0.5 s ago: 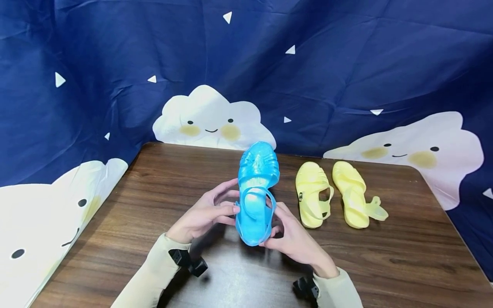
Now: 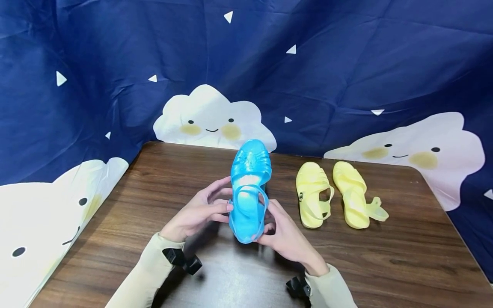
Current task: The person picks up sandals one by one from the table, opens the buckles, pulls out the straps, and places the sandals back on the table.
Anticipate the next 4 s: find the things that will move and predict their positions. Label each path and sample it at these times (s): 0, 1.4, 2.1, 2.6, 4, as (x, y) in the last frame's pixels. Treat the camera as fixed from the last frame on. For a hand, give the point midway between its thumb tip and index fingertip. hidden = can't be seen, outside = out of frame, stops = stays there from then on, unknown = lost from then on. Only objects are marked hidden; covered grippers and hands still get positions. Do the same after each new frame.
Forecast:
blue jelly sandal: (250, 191) (217, 199) (217, 197) (218, 198) (219, 175)
left hand: (239, 191) (213, 197) (211, 196) (214, 205) (212, 181)
right hand: (258, 217) (229, 219) (229, 215) (228, 225) (227, 209)

